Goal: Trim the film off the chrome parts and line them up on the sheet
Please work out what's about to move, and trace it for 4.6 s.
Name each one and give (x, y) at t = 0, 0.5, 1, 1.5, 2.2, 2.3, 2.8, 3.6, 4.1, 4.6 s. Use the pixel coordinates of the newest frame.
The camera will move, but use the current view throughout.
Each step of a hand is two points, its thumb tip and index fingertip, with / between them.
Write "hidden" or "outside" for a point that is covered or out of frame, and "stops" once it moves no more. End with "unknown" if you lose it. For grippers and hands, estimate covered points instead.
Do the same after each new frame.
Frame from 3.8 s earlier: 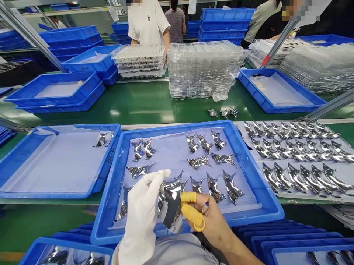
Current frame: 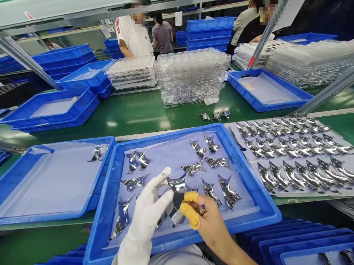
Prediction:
curved chrome part: (176, 196) (164, 203) (170, 209) (169, 213) (170, 226) (170, 227) (169, 231) (169, 231) (167, 218) (146, 241)
thin blue trimming tool: (201, 208) (192, 243) (190, 239) hidden hidden hidden hidden hidden (191, 241) (183, 243)
left hand: (170, 187)/(164, 172) (153, 189)/(157, 185) (159, 200)/(158, 192) (158, 203)/(161, 196) (165, 202)/(170, 197) (166, 203)/(171, 198) (167, 206)/(172, 201) (166, 206)/(171, 199) (162, 199)/(163, 191) (126, 213)/(141, 203)
right hand: (177, 204)/(183, 213) (186, 221)/(171, 217) (185, 218)/(170, 215) (186, 213)/(173, 197) (179, 216)/(166, 229) (178, 216)/(166, 230) (177, 217)/(163, 216) (179, 218)/(164, 217) (179, 234)/(171, 224) (165, 234)/(169, 249)

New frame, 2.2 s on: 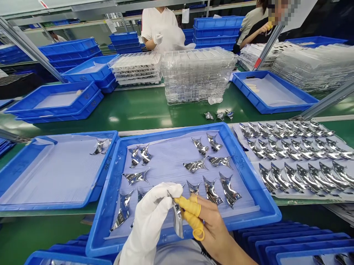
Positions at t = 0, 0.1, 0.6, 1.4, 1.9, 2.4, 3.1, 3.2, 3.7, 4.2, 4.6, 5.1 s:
curved chrome part: (178, 216) (178, 217) (177, 220) (176, 220) (175, 207) (161, 222) (99, 243) (96, 246) (84, 251) (109, 242) outside outside
thin blue trimming tool: hidden hidden hidden hidden (196, 232) (188, 234) outside outside (112, 257) (136, 239) outside outside
left hand: (171, 195)/(176, 190) (172, 195)/(177, 191) (173, 198)/(178, 194) (171, 199)/(176, 192) (168, 192)/(169, 184) (133, 203)/(147, 195) (80, 232)/(89, 226) (66, 244)/(76, 239) (79, 222)/(86, 214) (104, 208)/(114, 201) (114, 220)/(117, 211) outside
right hand: (185, 208)/(171, 220) (184, 208)/(171, 222) (182, 209)/(169, 208) (184, 210)/(171, 208) (184, 225)/(177, 215) (170, 224)/(174, 240) outside (124, 256)/(103, 260) (83, 255)/(107, 259) (108, 239)/(130, 248) outside outside

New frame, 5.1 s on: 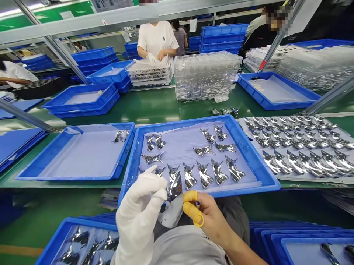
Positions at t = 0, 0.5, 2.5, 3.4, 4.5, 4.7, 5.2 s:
curved chrome part: (173, 197) (181, 192) (195, 158) (156, 153) (167, 133) stops
curved chrome part: (208, 135) (208, 135) (208, 135) (208, 135) (205, 131) (193, 130) (174, 158)
thin blue trimming tool: (197, 204) (206, 199) (211, 155) (173, 173) hidden hidden (184, 159)
left hand: (162, 190)/(160, 186) (170, 167)/(167, 165) (191, 146)/(188, 146) (145, 145)/(150, 144) (150, 142)/(154, 144) (153, 143)/(157, 144) (166, 152)/(165, 145)
right hand: (180, 203)/(190, 215) (187, 194)/(194, 206) (196, 152)/(201, 161) (168, 166)/(162, 166) (196, 128)/(198, 126) (191, 127)/(189, 129) (173, 153)/(171, 158)

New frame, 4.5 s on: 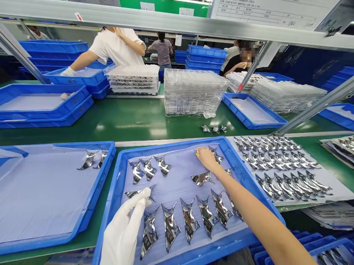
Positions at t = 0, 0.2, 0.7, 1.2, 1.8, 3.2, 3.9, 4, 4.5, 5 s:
curved chrome part: (200, 155) (191, 156) (175, 208) (181, 217) (174, 231) (178, 250) (172, 219) (173, 219) (170, 223) (176, 223)
thin blue trimming tool: hidden hidden (200, 227) (197, 259) hidden hidden (203, 259) (202, 262) (201, 253) (206, 233)
left hand: (145, 195)/(149, 190) (149, 195)/(152, 189) (170, 211)/(166, 195) (164, 220)/(167, 209) (160, 226)/(165, 217) (168, 230)/(171, 219) (154, 214)/(158, 207) (163, 215)/(161, 208) (152, 212)/(153, 212) (175, 216)/(160, 191)
right hand: (192, 153)/(194, 150) (192, 158)/(189, 158) (183, 220)/(178, 222) (188, 234)/(175, 231) (191, 233)/(174, 239) (183, 224)/(170, 218) (190, 235)/(184, 239) (191, 236)/(184, 239) (187, 237)/(180, 243) (183, 227)/(190, 246)

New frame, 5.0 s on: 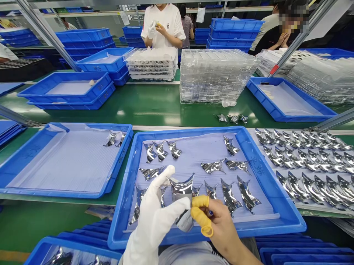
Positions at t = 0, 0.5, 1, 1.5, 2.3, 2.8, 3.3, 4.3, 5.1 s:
curved chrome part: (182, 200) (179, 201) (179, 207) (182, 205) (186, 196) (190, 201) (190, 198) (183, 193) (190, 146)
thin blue trimming tool: (210, 213) (204, 239) (207, 214) (206, 206) (208, 200) (206, 199) (206, 202) (205, 200) (208, 156)
left hand: (181, 193)/(169, 170) (162, 191)/(163, 185) (170, 204)/(171, 195) (166, 181)/(164, 180) (168, 173)/(166, 171) unknown
right hand: (188, 204)/(193, 221) (199, 214)/(184, 216) (189, 210)/(191, 224) (187, 203)/(188, 213) (185, 202)/(188, 207) (181, 192)/(190, 205) (183, 198)/(192, 210) (184, 197)/(188, 207) (185, 151)/(188, 147)

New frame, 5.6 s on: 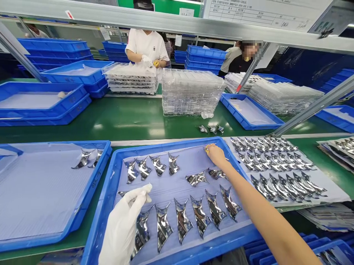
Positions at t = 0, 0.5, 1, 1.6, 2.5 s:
curved chrome part: (209, 151) (169, 204) (165, 213) (164, 222) (170, 216)
thin blue trimming tool: (226, 159) (197, 205) (194, 234) (190, 240) (195, 241)
left hand: (146, 191)/(146, 187) (171, 202)/(166, 184) (152, 200)/(153, 196) (154, 199)/(151, 200) (153, 223)/(158, 219)
right hand: (203, 151)/(205, 148) (179, 203)/(173, 203) (175, 223)/(173, 236) (172, 230)/(172, 246) (181, 222)/(173, 231)

